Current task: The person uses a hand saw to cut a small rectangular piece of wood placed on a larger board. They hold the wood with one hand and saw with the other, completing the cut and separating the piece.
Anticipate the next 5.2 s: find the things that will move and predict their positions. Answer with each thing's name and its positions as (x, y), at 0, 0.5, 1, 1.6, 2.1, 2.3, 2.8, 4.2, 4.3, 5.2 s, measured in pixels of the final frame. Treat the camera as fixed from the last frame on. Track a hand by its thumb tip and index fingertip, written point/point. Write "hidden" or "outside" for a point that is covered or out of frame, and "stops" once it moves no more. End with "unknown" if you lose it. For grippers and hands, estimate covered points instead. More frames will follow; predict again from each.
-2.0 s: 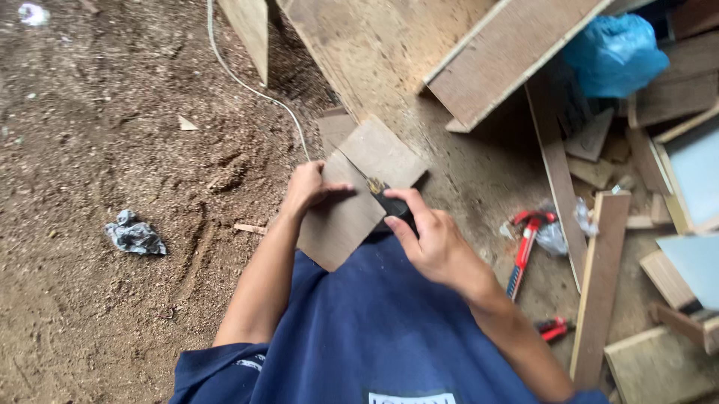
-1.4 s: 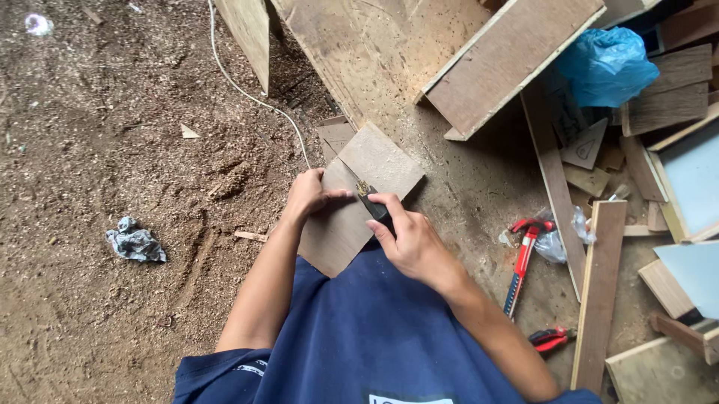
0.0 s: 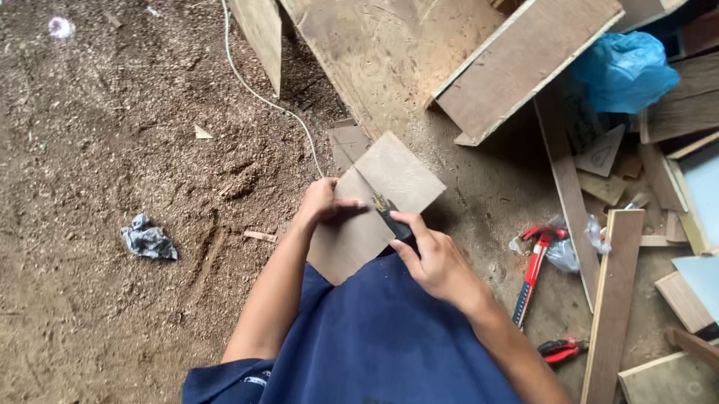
hand saw with black handle: (382, 206) (390, 199) (398, 213) (400, 206) (423, 224) (426, 233) (405, 214) (394, 205) (393, 203) (362, 206)
small rectangular plywood piece: (370, 208) (366, 204) (361, 197) (361, 196) (360, 195) (361, 196) (364, 197) (369, 201) (370, 200) (342, 191)
left hand: (362, 204)/(342, 184) (361, 197)/(344, 187) (351, 193)/(335, 185) (354, 190)/(339, 183) (355, 189)/(335, 183) (354, 189)/(335, 182) (359, 191)/(337, 182) (364, 191)/(343, 189) (365, 192)/(343, 189) (326, 185)/(317, 180)
right hand: (394, 239)/(396, 209) (409, 233)/(414, 211) (416, 244)/(428, 219) (422, 238)/(432, 226) (457, 281)/(463, 229) (453, 289)/(450, 246) (431, 257)/(435, 226) (411, 241)/(422, 234) (409, 240)/(421, 233) (393, 242)/(399, 231)

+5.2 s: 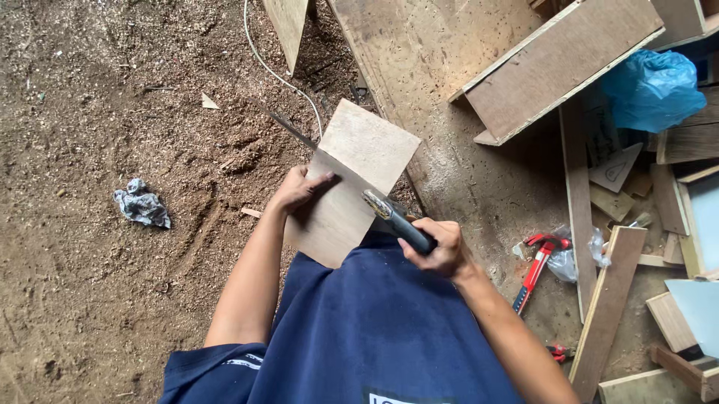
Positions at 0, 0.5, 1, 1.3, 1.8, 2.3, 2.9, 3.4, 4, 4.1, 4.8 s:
hand saw with black handle: (373, 200) (406, 163) (438, 159) (432, 169) (434, 165) (433, 172) (430, 180) (412, 171) (400, 166) (400, 170) (409, 176)
small rectangular plywood piece: (349, 183) (336, 172) (316, 134) (296, 113) (374, 132) (387, 142) (392, 152) (390, 166) (386, 145) (389, 147) (397, 154)
left hand: (334, 175)/(324, 169) (319, 165)/(319, 167) (294, 126)/(293, 137) (274, 116)/(279, 131) (367, 161)/(373, 168) (381, 191)/(378, 190) (352, 130)/(336, 127) (337, 159)/(335, 161) (331, 158)/(334, 165) (335, 155)/(335, 165) (343, 155)/(323, 166)
right hand: (401, 239)/(409, 229) (426, 216)/(435, 218) (445, 213)/(451, 214) (444, 219)/(449, 224) (440, 216)/(443, 217) (438, 210)/(444, 213) (438, 223)/(440, 228) (428, 214)/(434, 213) (419, 210)/(425, 211) (418, 211)/(424, 211) (429, 217)/(432, 218)

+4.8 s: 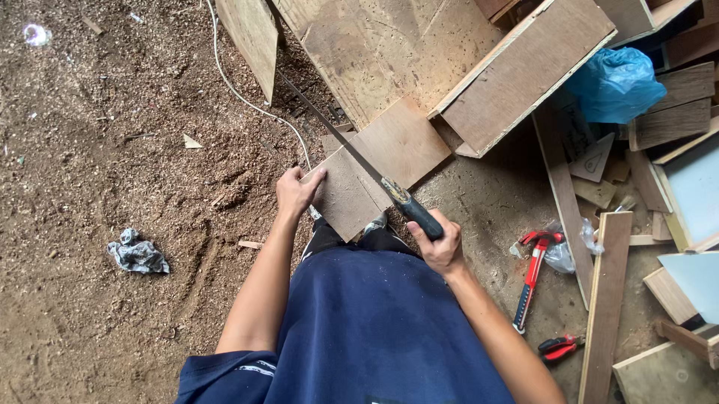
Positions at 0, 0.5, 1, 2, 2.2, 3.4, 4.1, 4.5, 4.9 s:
hand saw with black handle: (389, 186) (381, 194) (380, 210) (371, 194) (363, 187) (351, 155) (359, 161) (384, 194) (384, 203)
left hand: (325, 173)/(307, 185) (336, 166)/(323, 177) (336, 167)/(321, 180) (341, 180)/(320, 179) (343, 182)/(322, 179) (345, 176)/(321, 172) stops
right hand: (412, 223)/(416, 223) (399, 233)/(407, 229) (390, 247)/(401, 253) (387, 233)/(395, 234) (380, 228)/(394, 218) (370, 193)/(383, 184) (381, 204)/(394, 196) (410, 239)/(423, 229) (411, 249)/(426, 238)

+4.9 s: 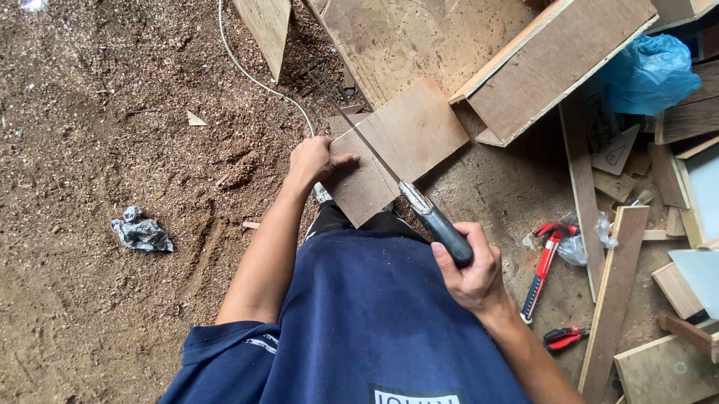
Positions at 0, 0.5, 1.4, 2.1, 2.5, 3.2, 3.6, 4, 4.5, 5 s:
hand saw with black handle: (409, 193) (409, 187) (394, 169) (403, 177) (371, 130) (392, 166) (388, 156) (389, 164) (410, 195) (366, 129)
right hand: (436, 242)/(452, 231) (430, 230)/(444, 224) (418, 213)/(432, 205) (425, 220)/(439, 212) (390, 163)/(403, 159) (403, 204)/(420, 196) (402, 191)/(418, 184) (402, 204)/(417, 198) (429, 242)/(446, 232) (375, 160)/(391, 151)

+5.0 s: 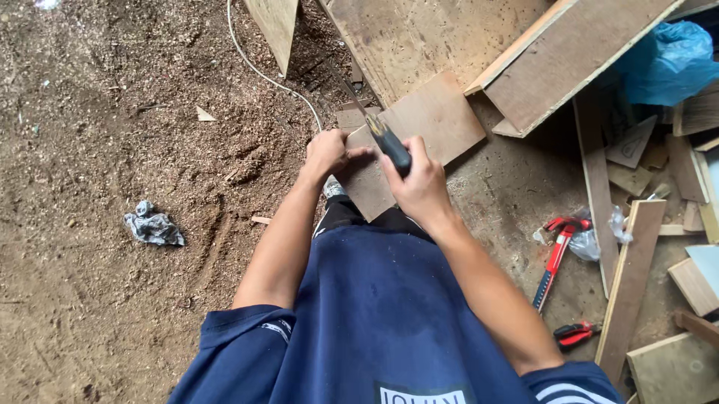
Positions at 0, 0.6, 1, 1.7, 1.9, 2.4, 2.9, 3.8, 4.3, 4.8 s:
hand saw with black handle: (374, 125) (369, 127) (435, 210) (427, 203) (412, 188) (424, 192) (375, 127) (407, 170) stops
left hand: (372, 153)/(347, 149) (373, 157)/(346, 154) (372, 157)/(344, 153) (370, 158)/(342, 156) (372, 159)/(346, 155) (371, 155)/(346, 152) (371, 157)/(347, 153) (369, 148)/(348, 154) (368, 147)/(349, 157) (360, 143)/(341, 149)
right hand: (383, 156)/(399, 147) (380, 158)/(397, 152) (452, 262)/(470, 251) (447, 261)/(466, 249) (426, 232)/(443, 221) (442, 242)/(460, 232) (378, 156)/(400, 147) (425, 215)/(438, 194) (429, 209)/(440, 199) (421, 215)/(438, 210)

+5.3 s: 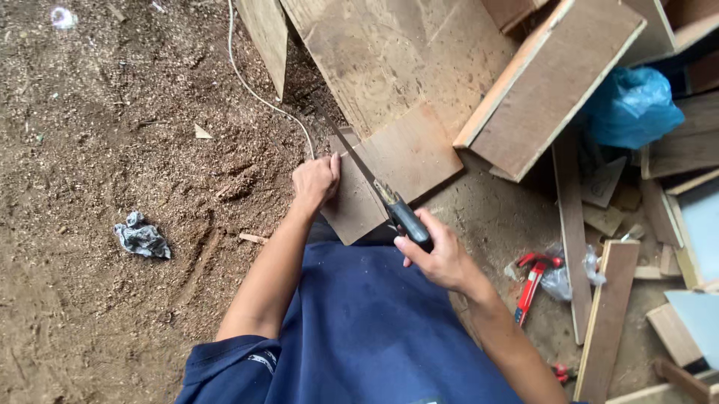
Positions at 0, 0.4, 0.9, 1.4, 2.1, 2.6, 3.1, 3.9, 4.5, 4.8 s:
hand saw with black handle: (383, 192) (380, 195) (366, 191) (382, 194) (388, 198) (390, 200) (373, 193) (381, 200) (391, 213) (370, 188)
left hand: (337, 154)/(330, 173) (335, 149)/(331, 174) (340, 146)/(334, 175) (341, 143)/(334, 176) (340, 141)/(335, 172) (342, 141)/(336, 172) (345, 144)/(337, 174) (346, 140)/(338, 166) (345, 141)/(339, 165) (337, 134)/(332, 161)
right hand: (395, 239)/(401, 230) (395, 236)/(408, 233) (370, 233)/(388, 233) (395, 235)/(406, 234) (402, 244)/(415, 245) (403, 245)/(412, 245) (381, 234)/(396, 233) (380, 239)/(393, 244) (399, 257)/(413, 258) (374, 227)/(388, 227)

